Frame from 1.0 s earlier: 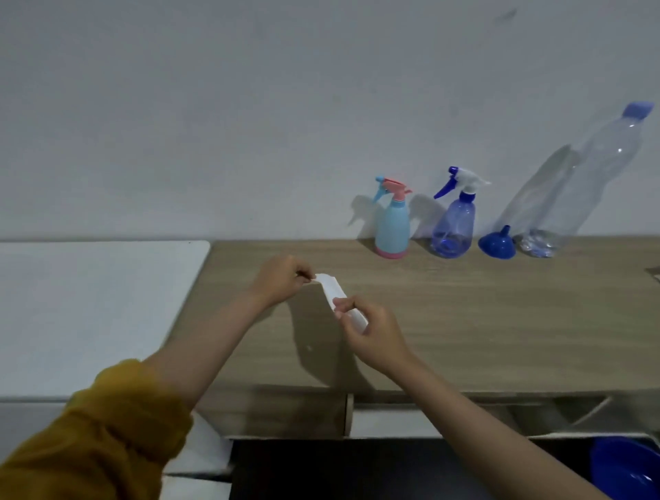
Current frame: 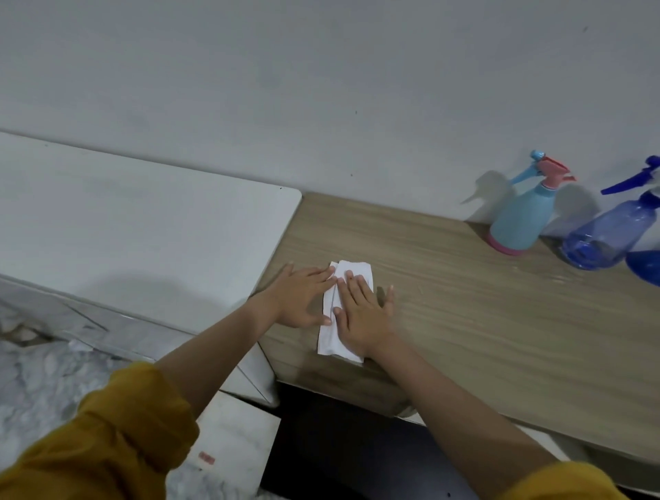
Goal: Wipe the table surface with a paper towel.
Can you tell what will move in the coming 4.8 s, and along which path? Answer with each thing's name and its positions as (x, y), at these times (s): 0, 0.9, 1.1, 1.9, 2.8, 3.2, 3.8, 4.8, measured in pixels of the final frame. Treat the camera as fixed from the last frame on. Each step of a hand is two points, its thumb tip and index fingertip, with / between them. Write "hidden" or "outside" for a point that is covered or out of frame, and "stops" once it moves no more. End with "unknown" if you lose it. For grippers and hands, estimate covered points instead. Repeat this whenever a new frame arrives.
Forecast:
folded white paper towel: (345, 310) (431, 312) (459, 319) (610, 360) outside outside outside (473, 371)
left hand: (333, 318)/(337, 272) (423, 321)/(422, 274) (453, 327)/(451, 279) (609, 371)/(597, 315) outside outside outside (475, 376)/(459, 323)
right hand: (338, 306)/(341, 275) (429, 307)/(433, 275) (457, 313)/(460, 282) (626, 360)/(610, 318) outside outside outside (469, 370)/(470, 329)

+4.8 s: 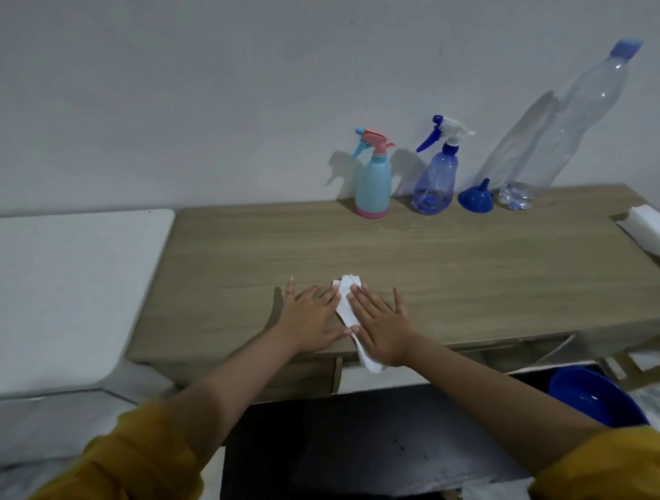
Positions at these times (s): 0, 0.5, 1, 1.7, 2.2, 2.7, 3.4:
folded white paper towel: (357, 323) (298, 318) (345, 298) (525, 269) (605, 279) (633, 322) outside
left hand: (356, 326)/(340, 287) (284, 308)/(277, 284) (340, 290)/(329, 262) (522, 260)/(506, 236) (603, 270)/(583, 245) (637, 317)/(611, 296) outside
right hand: (350, 322)/(350, 289) (294, 319)/(290, 285) (342, 296)/(337, 275) (532, 266)/(514, 248) (616, 276)/(596, 253) (649, 317)/(630, 292) outside

